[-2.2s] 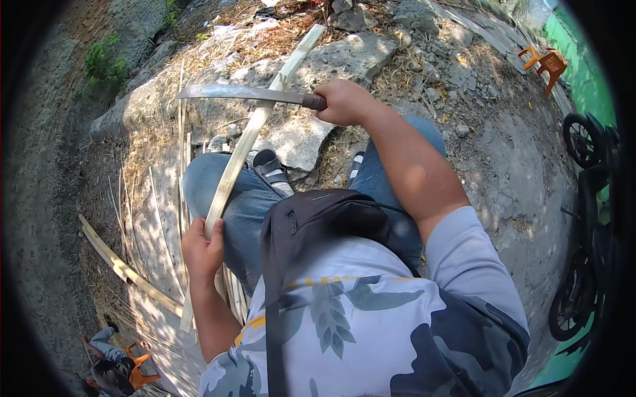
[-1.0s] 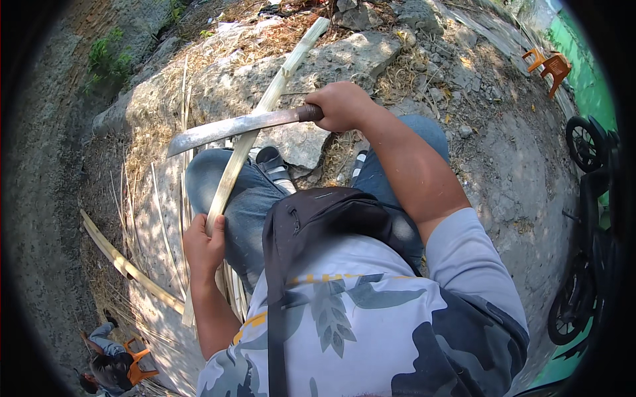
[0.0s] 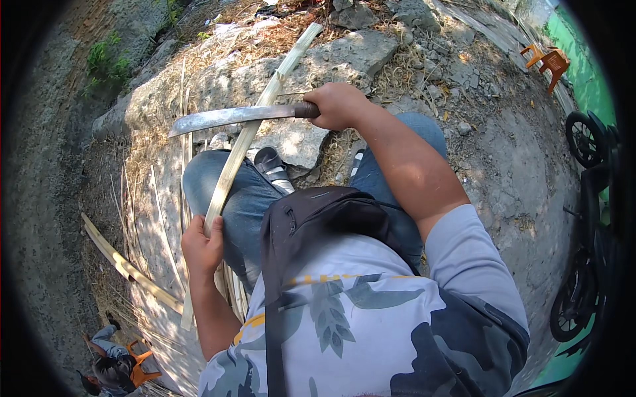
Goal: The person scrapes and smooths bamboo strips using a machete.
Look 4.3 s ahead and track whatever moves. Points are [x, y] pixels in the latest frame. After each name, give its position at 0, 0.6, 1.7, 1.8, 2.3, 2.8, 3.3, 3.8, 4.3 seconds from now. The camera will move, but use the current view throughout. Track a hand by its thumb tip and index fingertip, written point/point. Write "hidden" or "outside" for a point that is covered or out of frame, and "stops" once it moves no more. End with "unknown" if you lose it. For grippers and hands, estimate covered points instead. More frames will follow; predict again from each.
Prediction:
machete with brown handle: [245, 114] [242, 123] [244, 120] [244, 120] [243, 120] [241, 126] [242, 125] [248, 93] [254, 73]
right hand: [317, 120]/[314, 112] [313, 121]/[311, 112] [319, 120]/[312, 112] [318, 121]/[311, 113] [312, 124]/[310, 115] [311, 123]/[309, 116] [314, 121]/[312, 114] [320, 107]/[320, 100] [319, 102]/[321, 90]

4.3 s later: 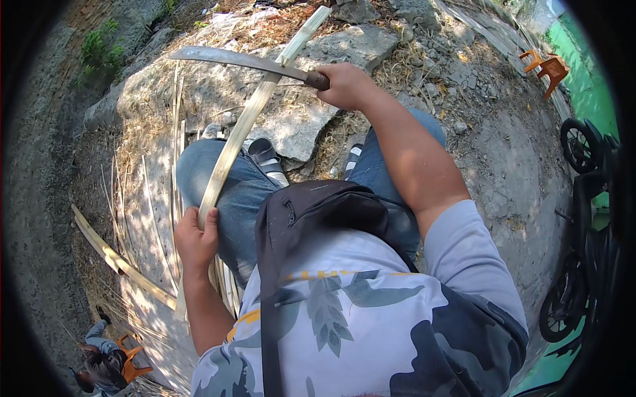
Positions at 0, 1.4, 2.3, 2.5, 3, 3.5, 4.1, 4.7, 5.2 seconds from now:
machete with brown handle: [253, 62] [245, 97] [244, 97] [244, 97] [243, 96] [237, 115] [237, 113] stops
right hand: [319, 94]/[321, 82] [319, 108]/[314, 99] [313, 111]/[313, 101] [313, 112]/[313, 102] [310, 114]/[312, 102] [309, 115]/[307, 106] stops

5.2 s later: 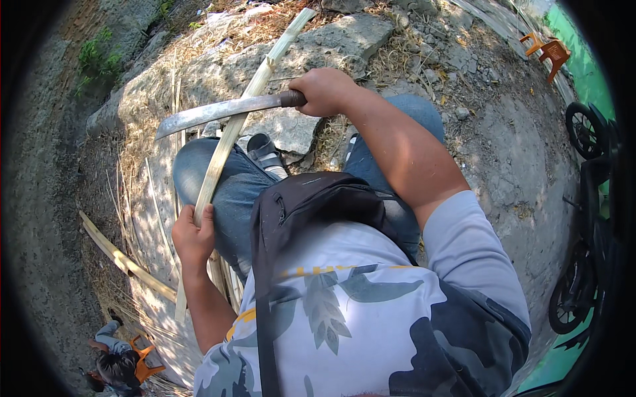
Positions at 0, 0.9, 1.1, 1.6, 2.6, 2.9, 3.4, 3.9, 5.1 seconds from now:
machete with brown handle: [232, 107] [231, 106] [232, 106] [226, 130] [230, 86] [231, 127] [228, 144] [229, 72] [241, 60]
long pale bamboo strip: [230, 134] [227, 132] [227, 132] [221, 140] [242, 130] [244, 135] [234, 136] [230, 129] [233, 128]
right hand: [304, 107]/[300, 99] [297, 110]/[298, 100] [304, 108]/[299, 102] [296, 113]/[293, 105] [309, 87]/[307, 78] [308, 102]/[302, 95] [300, 116]/[296, 108] [308, 86]/[307, 78] [312, 83]/[312, 75]

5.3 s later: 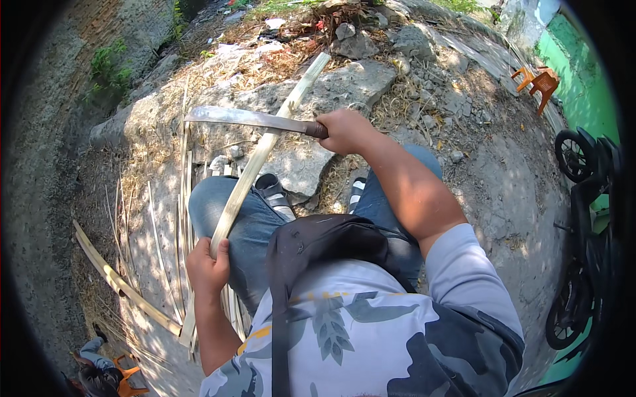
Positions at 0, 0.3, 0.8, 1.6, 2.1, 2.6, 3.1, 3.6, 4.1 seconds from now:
machete with brown handle: [259, 119] [242, 162] [261, 117] [247, 154] [245, 156] [249, 133] [263, 100] [249, 125] [247, 162]
right hand: [324, 140]/[324, 132] [315, 155]/[310, 148] [326, 139]/[326, 132] [316, 152]/[316, 144] [317, 154]/[312, 147] [322, 145]/[319, 138] [323, 131]/[323, 123] [322, 134]/[320, 127] [316, 154]/[315, 147]

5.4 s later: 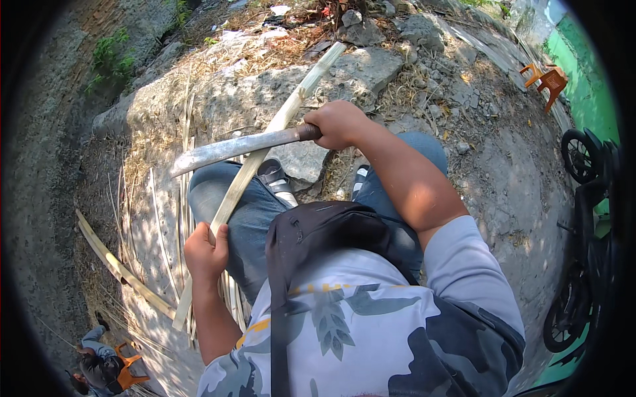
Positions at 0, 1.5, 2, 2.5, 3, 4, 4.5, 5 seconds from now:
machete with brown handle: [246, 144] [252, 138] [266, 101] [247, 139] stops
right hand: [320, 138]/[317, 131] [322, 140]/[318, 134] [330, 122]/[330, 115] [320, 140]/[315, 131] [320, 141]/[317, 132] [315, 144]/[315, 134] [313, 146]/[313, 134] [319, 140]/[313, 132]

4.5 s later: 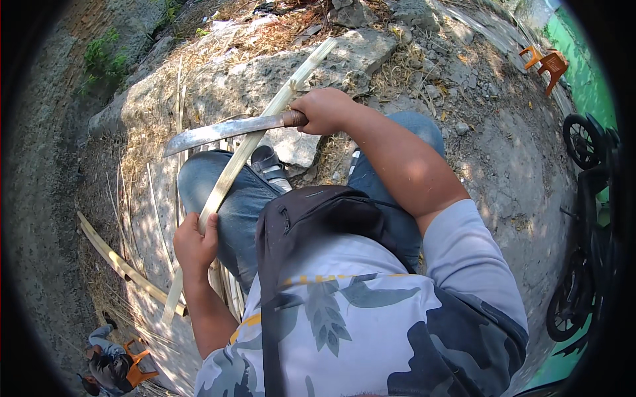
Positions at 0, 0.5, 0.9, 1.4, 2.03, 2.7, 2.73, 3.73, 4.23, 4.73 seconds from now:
machete with brown handle: [237, 127] [236, 131] [246, 81] [250, 71] [248, 71] [243, 91] [242, 103] [249, 72] [236, 126] [239, 115]
right hand: [303, 130]/[302, 118] [308, 123]/[302, 116] [314, 103]/[316, 96] [313, 100]/[315, 93] [313, 101]/[316, 94] [314, 106]/[313, 97] [314, 110]/[312, 100] [316, 98]/[317, 90] [310, 115]/[309, 108] [312, 114]/[312, 105]

